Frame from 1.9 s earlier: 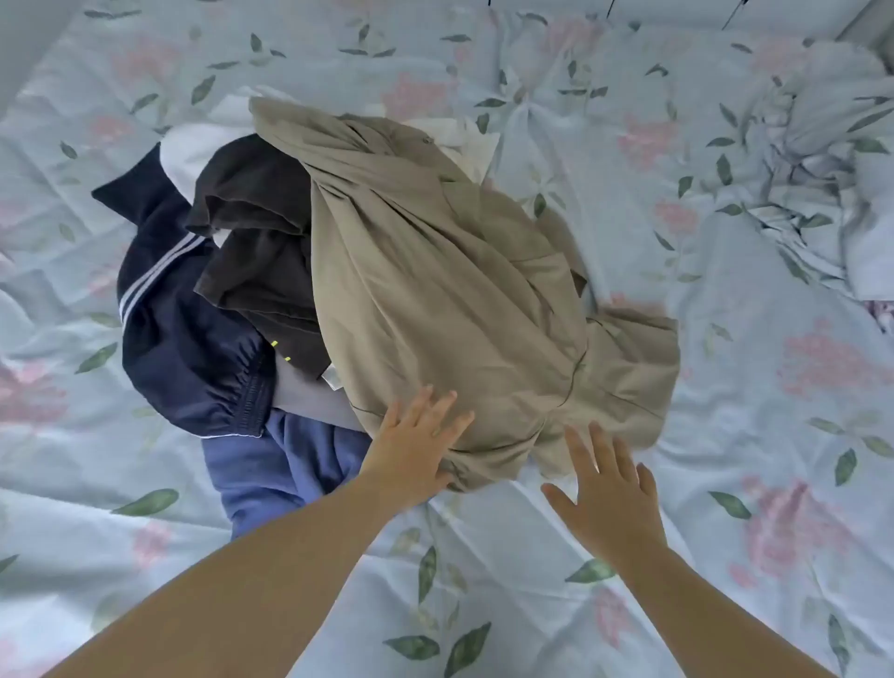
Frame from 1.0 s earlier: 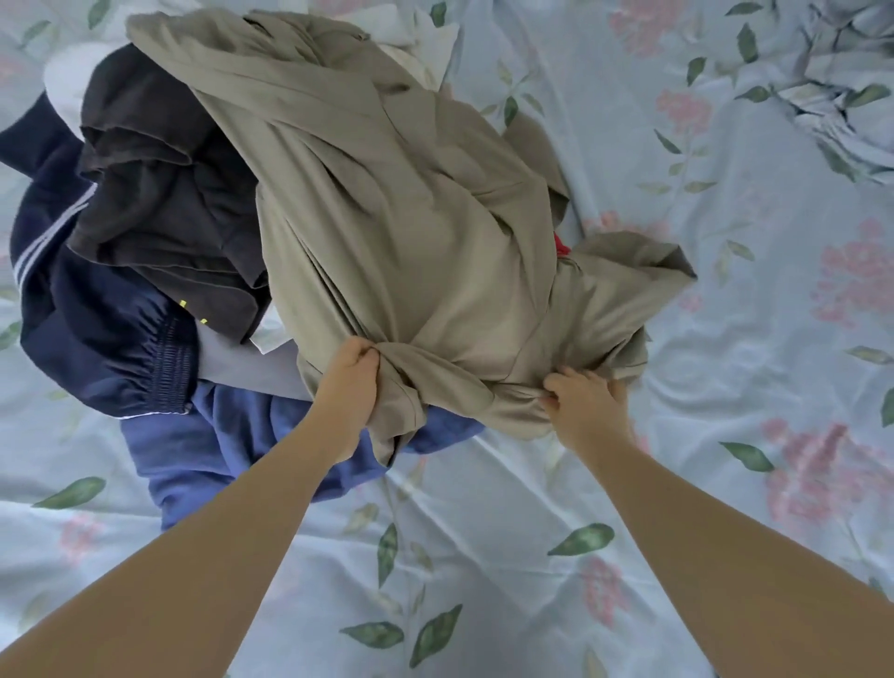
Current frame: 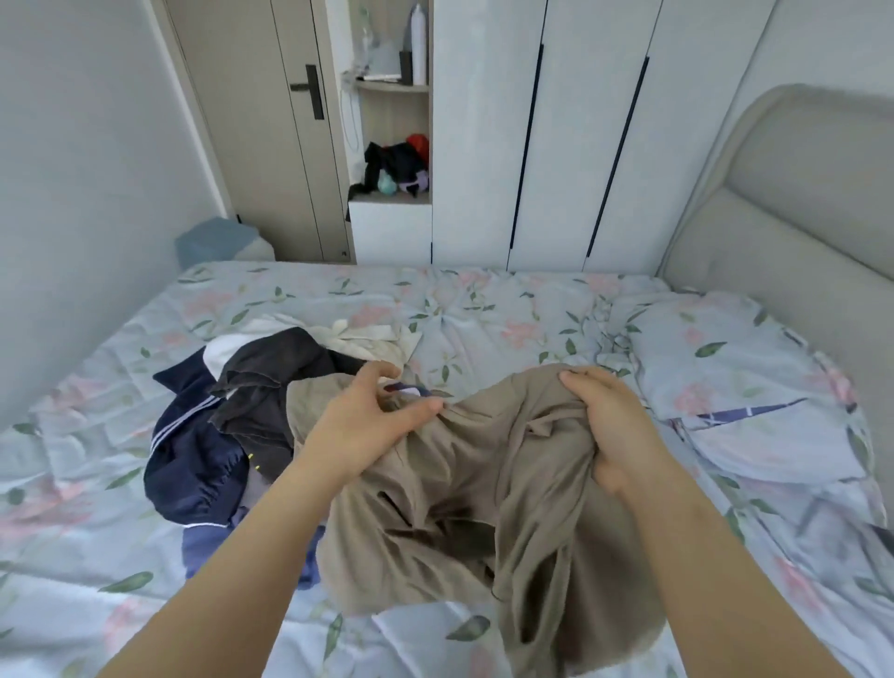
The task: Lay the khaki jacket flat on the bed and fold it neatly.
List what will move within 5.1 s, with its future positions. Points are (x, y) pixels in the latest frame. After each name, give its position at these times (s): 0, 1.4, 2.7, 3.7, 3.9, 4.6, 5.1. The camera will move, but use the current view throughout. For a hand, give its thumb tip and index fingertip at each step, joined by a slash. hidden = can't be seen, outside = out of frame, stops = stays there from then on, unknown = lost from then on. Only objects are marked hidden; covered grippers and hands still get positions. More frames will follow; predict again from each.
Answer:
khaki hooded jacket: (496, 503) (369, 498) (368, 479) (408, 471) (415, 453) (438, 403) (449, 466)
left hand: (440, 399)/(409, 376) (297, 383)/(339, 394) (350, 382)/(363, 378) (353, 355)/(371, 385) (366, 353)/(372, 342) (313, 277)/(309, 286) (432, 367)/(411, 373)
right hand: (553, 375)/(552, 381) (408, 476)/(404, 506) (411, 445)/(406, 436) (434, 422)/(423, 439) (475, 345)/(457, 350) (500, 288)/(495, 270) (472, 358)/(470, 353)

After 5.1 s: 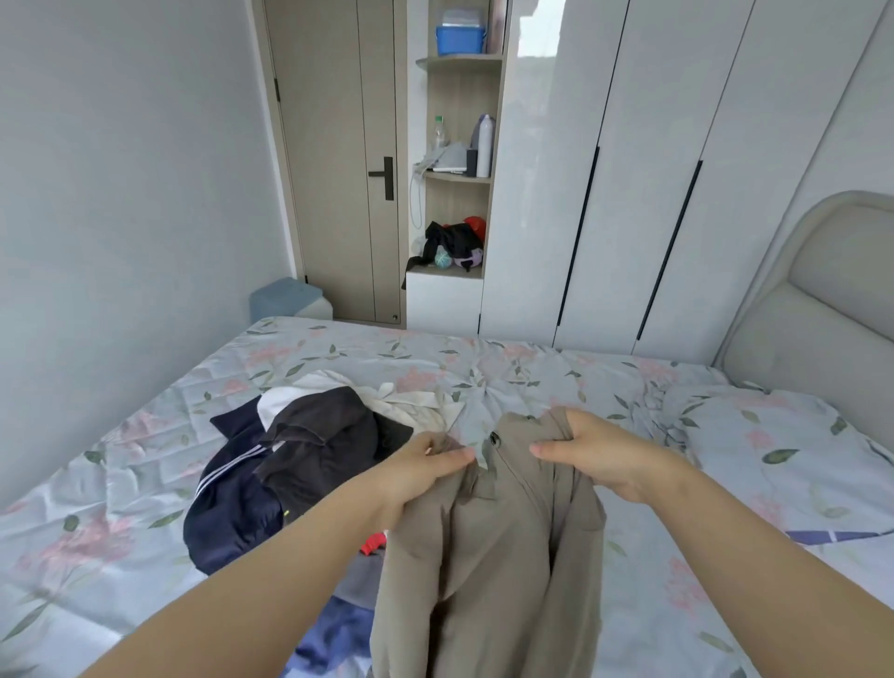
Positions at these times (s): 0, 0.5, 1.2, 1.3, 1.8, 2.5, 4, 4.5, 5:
khaki hooded jacket: (492, 559) (485, 553) (517, 489) (543, 496) outside outside outside (704, 655) outside
left hand: (484, 452)/(459, 453) (435, 475)/(431, 446) (426, 323)/(439, 288) (443, 332)/(458, 256) (305, 316)/(306, 349) (329, 423)/(343, 461) (457, 433)/(480, 456) (556, 382)/(573, 390) (502, 659)/(508, 669)
right hand: (524, 447)/(522, 441) (549, 496)/(550, 477) (670, 315)/(664, 300) (739, 287)/(728, 265) outside outside/(832, 668) outside outside/(887, 438) outside

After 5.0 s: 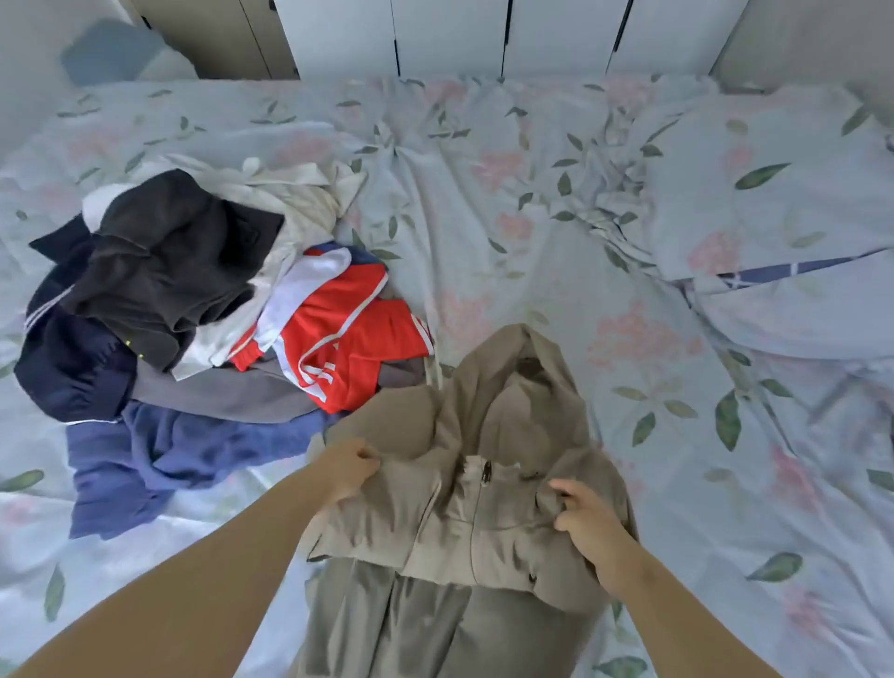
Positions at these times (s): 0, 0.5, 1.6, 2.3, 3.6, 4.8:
khaki hooded jacket: (468, 538) (481, 530) (496, 381) (496, 435) (502, 435) (511, 437)
left hand: (375, 458)/(379, 468) (475, 411)/(452, 399) (488, 261)/(454, 230) (485, 431)/(484, 409) (533, 490)/(529, 466) (556, 476)/(559, 444)
right hand: (561, 526)/(541, 493) (561, 440)/(565, 439) (543, 264)/(584, 246) (510, 449)/(543, 435) (600, 543)/(612, 505) (640, 458)/(641, 465)

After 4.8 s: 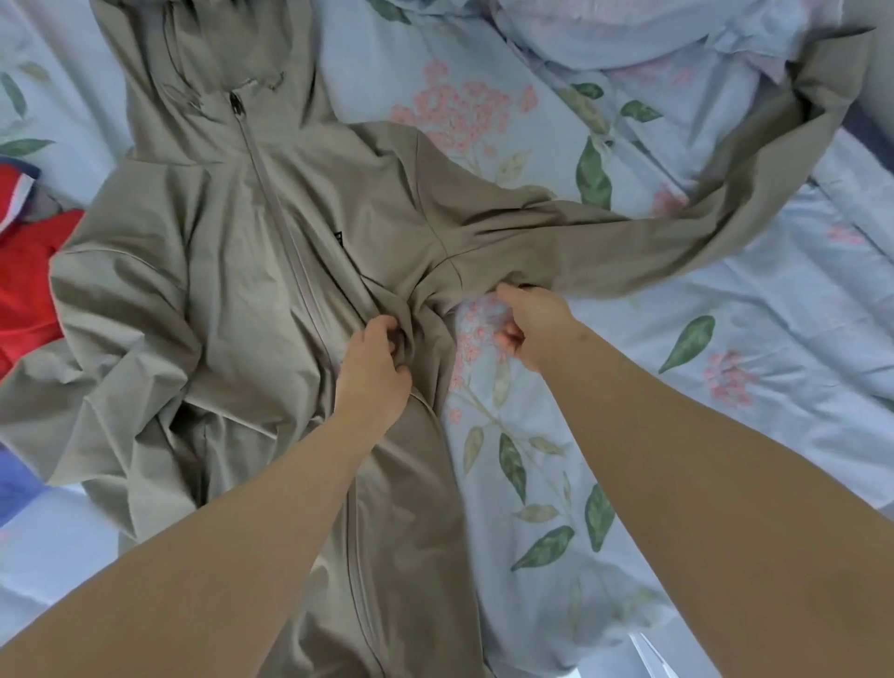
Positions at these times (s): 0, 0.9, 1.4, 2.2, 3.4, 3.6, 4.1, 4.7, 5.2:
khaki hooded jacket: (314, 343) (312, 372) (294, 401) (286, 419) (356, 450) (347, 446) (334, 463) (294, 498) (302, 474)
left hand: (400, 363)/(394, 319) (370, 531)/(360, 474) (339, 578)/(323, 538) outside/(298, 592) outside/(290, 677) outside/(303, 667) outside/(252, 625) outside outside/(200, 633)
right hand: (497, 288)/(501, 296) (437, 453)/(442, 473) (424, 565)/(419, 564) outside/(411, 632) outside outside (600, 630)/(600, 604) (363, 659)/(380, 590) outside/(303, 667)

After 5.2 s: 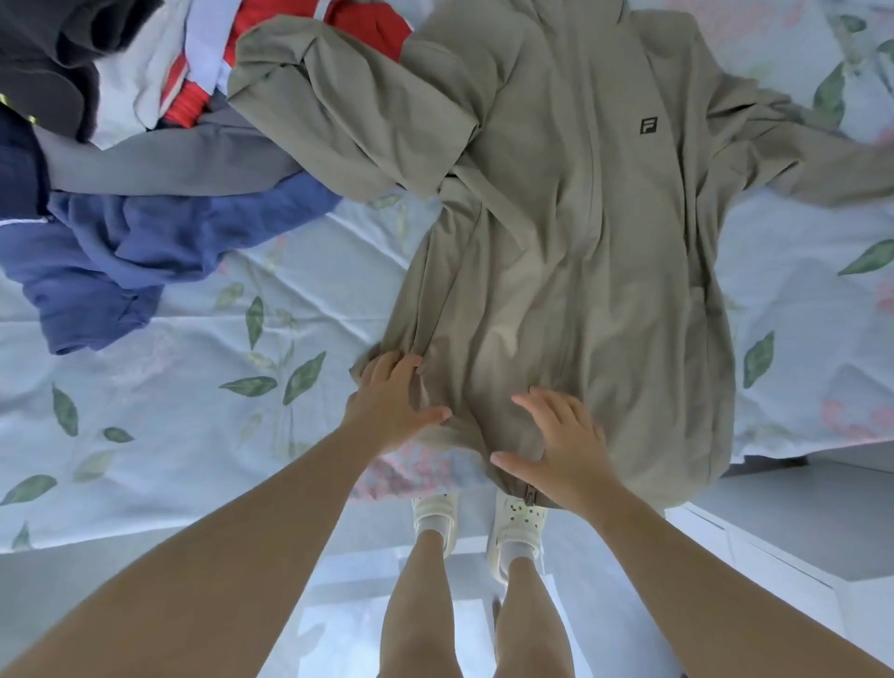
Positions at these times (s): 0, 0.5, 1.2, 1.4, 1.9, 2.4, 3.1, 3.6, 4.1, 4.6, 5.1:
khaki hooded jacket: (566, 238) (568, 240) (573, 210) (573, 209) (575, 204) (580, 225) (558, 247) (515, 256) (496, 263) (500, 262) (516, 246)
left hand: (447, 408)/(416, 354) (406, 329)/(413, 333) (404, 227)/(391, 218) (425, 205)/(421, 207) (452, 231)/(415, 237) (326, 348)/(363, 327) (397, 400)/(381, 372) (298, 371)/(288, 371) (321, 455)/(309, 422) (330, 470)/(313, 432) (381, 265)/(356, 266)
right hand: (487, 454)/(506, 390) (488, 487)/(514, 399) (536, 399)/(546, 365) (538, 500)/(538, 405) (612, 431)/(599, 384) (709, 534)/(649, 494) (551, 450)/(534, 409) (499, 426)/(493, 393) (437, 494)/(436, 444) (449, 498)/(450, 497) (479, 297)/(484, 265)

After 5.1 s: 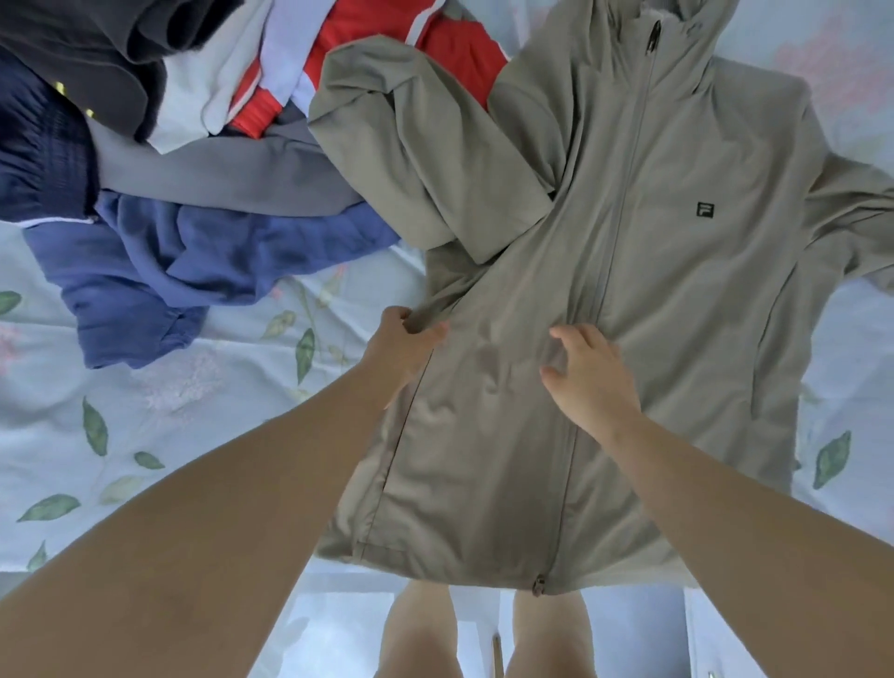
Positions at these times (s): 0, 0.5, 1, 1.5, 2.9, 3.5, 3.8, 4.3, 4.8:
khaki hooded jacket: (594, 315) (595, 274) (591, 252) (572, 246) (560, 237) (558, 224) (560, 226) (594, 229) (605, 279)
left hand: (446, 316)/(415, 308) (457, 160)/(370, 172) (286, 83)/(258, 89) (255, 119)/(265, 110) (371, 184)/(375, 193) (315, 126)/(320, 126) (231, 107)/(261, 117) (547, 100)/(529, 53) (459, 145)/(449, 184)
right hand: (546, 362)/(552, 325) (530, 252)/(534, 207) (491, 244)/(521, 201) (456, 152)/(462, 120) (455, 38)/(447, 37) (449, 86)/(447, 61) (425, 97)/(425, 74) (630, 61)/(611, 63) (597, 217)/(619, 219)

